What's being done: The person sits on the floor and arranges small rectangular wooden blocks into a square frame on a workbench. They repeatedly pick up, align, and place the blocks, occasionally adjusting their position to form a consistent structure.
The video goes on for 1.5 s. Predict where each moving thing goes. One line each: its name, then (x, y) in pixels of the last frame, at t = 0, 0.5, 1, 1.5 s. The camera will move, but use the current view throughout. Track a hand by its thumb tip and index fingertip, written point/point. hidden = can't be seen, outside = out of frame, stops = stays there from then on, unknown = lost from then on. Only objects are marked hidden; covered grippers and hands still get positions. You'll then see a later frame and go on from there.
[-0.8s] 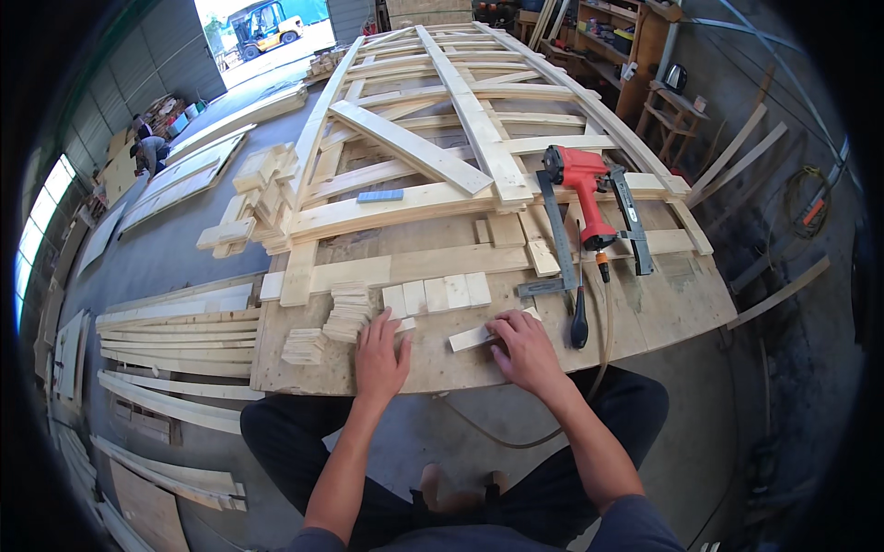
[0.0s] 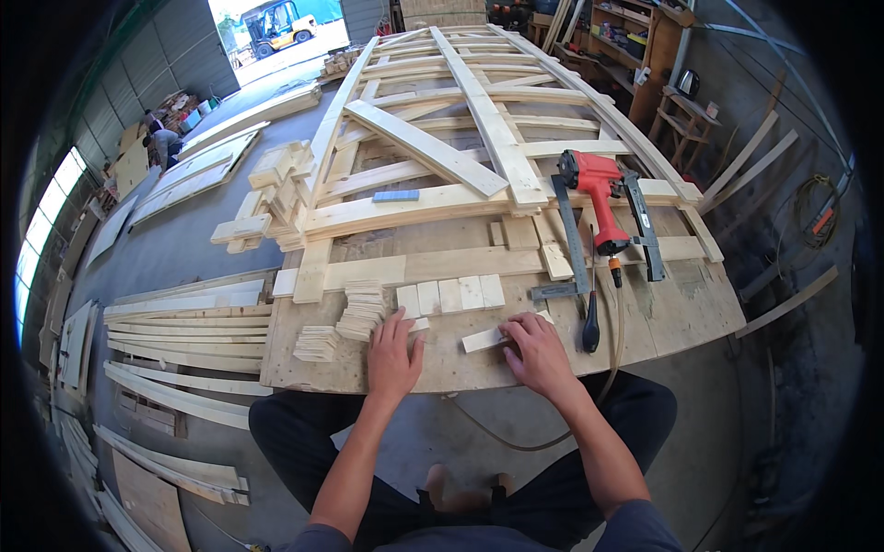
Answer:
left hand: (421, 338)/(412, 324) (405, 341)/(406, 335) (462, 457)/(465, 451) (447, 451)/(457, 444)
right hand: (508, 353)/(504, 330) (537, 367)/(538, 341) (740, 507)/(754, 496) unknown

